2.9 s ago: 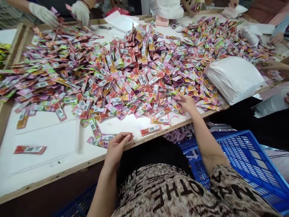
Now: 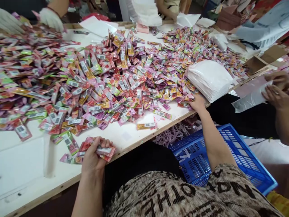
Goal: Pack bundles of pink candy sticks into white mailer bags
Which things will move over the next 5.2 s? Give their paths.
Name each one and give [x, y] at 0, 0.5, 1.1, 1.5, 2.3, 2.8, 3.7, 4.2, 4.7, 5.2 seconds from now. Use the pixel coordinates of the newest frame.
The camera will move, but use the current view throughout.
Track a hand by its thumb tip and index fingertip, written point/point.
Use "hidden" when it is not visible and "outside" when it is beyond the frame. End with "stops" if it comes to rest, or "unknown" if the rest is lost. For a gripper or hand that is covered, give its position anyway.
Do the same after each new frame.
bundle of pink candy sticks: [100, 149] [99, 149] [100, 150] [99, 152] [102, 153] [66, 166] [72, 163] [73, 160] [72, 163] [71, 163]
left hand: [102, 137]/[101, 141] [101, 138]/[101, 140] [101, 138]/[101, 141] [101, 139]/[101, 142] [111, 149]/[106, 141] [72, 156]/[76, 151] [77, 156]/[78, 150] [78, 156]/[79, 150] [78, 158]/[81, 151] [77, 159]/[80, 151]
right hand: [186, 101]/[189, 97] [183, 100]/[185, 97] [174, 96]/[175, 96] [145, 126]/[146, 118] [92, 150]/[97, 132] [118, 104]/[116, 104] [135, 83]/[132, 81] [126, 107]/[126, 105] [108, 80]/[107, 78] [113, 75]/[115, 75]

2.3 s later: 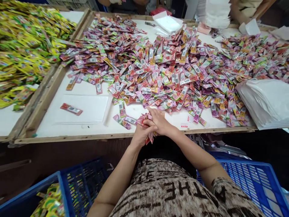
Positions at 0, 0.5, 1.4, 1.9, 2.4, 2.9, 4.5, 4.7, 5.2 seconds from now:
bundle of pink candy sticks: [147, 125] [123, 122] [125, 122] [126, 121] [125, 122] [125, 122] [154, 122] [150, 119] [79, 123]
left hand: [158, 126]/[152, 118] [129, 118]/[129, 116] [130, 119]/[129, 116] [130, 120]/[130, 116] [130, 121]/[130, 117] [130, 121]/[130, 117] [163, 129]/[158, 118] [161, 125]/[154, 114] [87, 119]/[84, 118]
right hand: [142, 120]/[145, 108] [166, 93]/[163, 92] [187, 80]/[185, 78] [169, 97]/[169, 96] [166, 70]/[166, 68] [172, 67]/[174, 68] unknown

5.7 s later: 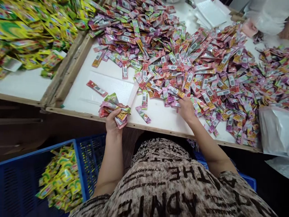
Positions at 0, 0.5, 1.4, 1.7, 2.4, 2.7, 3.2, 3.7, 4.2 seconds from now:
bundle of pink candy sticks: [115, 110] [114, 110] [114, 112] [169, 125] [178, 123] [177, 122] [185, 122] [205, 128] [192, 122]
white mailer bag: [113, 90] [113, 90] [113, 90] [113, 90] [113, 90] [113, 90] [113, 90] [106, 78] [165, 110]
left hand: [120, 109]/[117, 108] [121, 110]/[117, 107] [120, 111]/[118, 107] [175, 132]/[173, 121] [186, 125]/[180, 116] [186, 121]/[183, 118] [154, 112]/[154, 105] [124, 83]/[122, 84] [181, 119]/[180, 122]
right hand: [180, 106]/[177, 104] [177, 99]/[176, 97] [186, 114]/[185, 113] [179, 117]/[177, 116] [192, 115]/[180, 107] [170, 129]/[174, 112] [179, 123]/[183, 120] [202, 127]/[202, 123] [192, 129]/[195, 117]

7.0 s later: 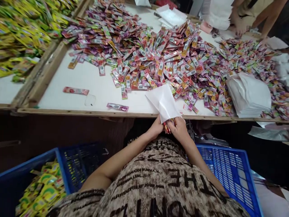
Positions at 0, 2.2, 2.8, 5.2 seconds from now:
white mailer bag: [163, 102] [155, 107] [158, 106] outside
left hand: [168, 126]/[168, 113] [156, 104]/[156, 103] [154, 124]/[164, 118] unknown
right hand: [168, 119]/[168, 118] [165, 121]/[160, 119] [170, 124]/[167, 125] outside

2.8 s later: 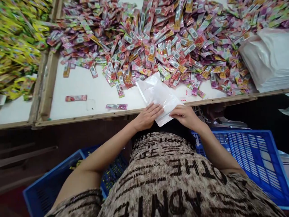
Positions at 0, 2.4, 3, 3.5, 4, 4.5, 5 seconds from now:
white mailer bag: [160, 98] outside outside stops
bundle of pink candy sticks: hidden hidden hidden [222, 72] [211, 66] [213, 66] [220, 59]
right hand: [172, 115]/[169, 117] outside [228, 77]/[227, 82] [214, 71]/[221, 70] [202, 70]/[220, 67] [204, 67]/[221, 64] [212, 63]/[227, 53]

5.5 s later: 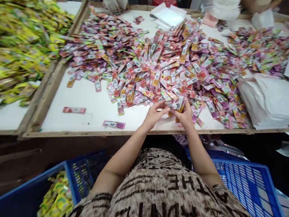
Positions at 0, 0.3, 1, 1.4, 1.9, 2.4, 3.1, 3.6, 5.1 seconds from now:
bundle of pink candy sticks: [176, 105] [155, 112] [148, 118] [145, 116] [50, 152] [72, 132] [109, 118] [111, 118] [150, 120]
left hand: [170, 110]/[169, 103] [155, 113]/[156, 107] [154, 119]/[150, 114] [156, 115]/[152, 115] [45, 137]/[54, 146] [79, 121]/[79, 131] [113, 111]/[111, 117] [115, 111]/[113, 117] [158, 119]/[153, 122]
right hand: [171, 109]/[177, 97] [158, 116]/[161, 106] [184, 99]/[186, 97] [152, 126]/[148, 125] [134, 121]/[133, 117] [129, 122]/[130, 120] [145, 113]/[137, 105] [139, 93]/[135, 94] [193, 110]/[196, 112]

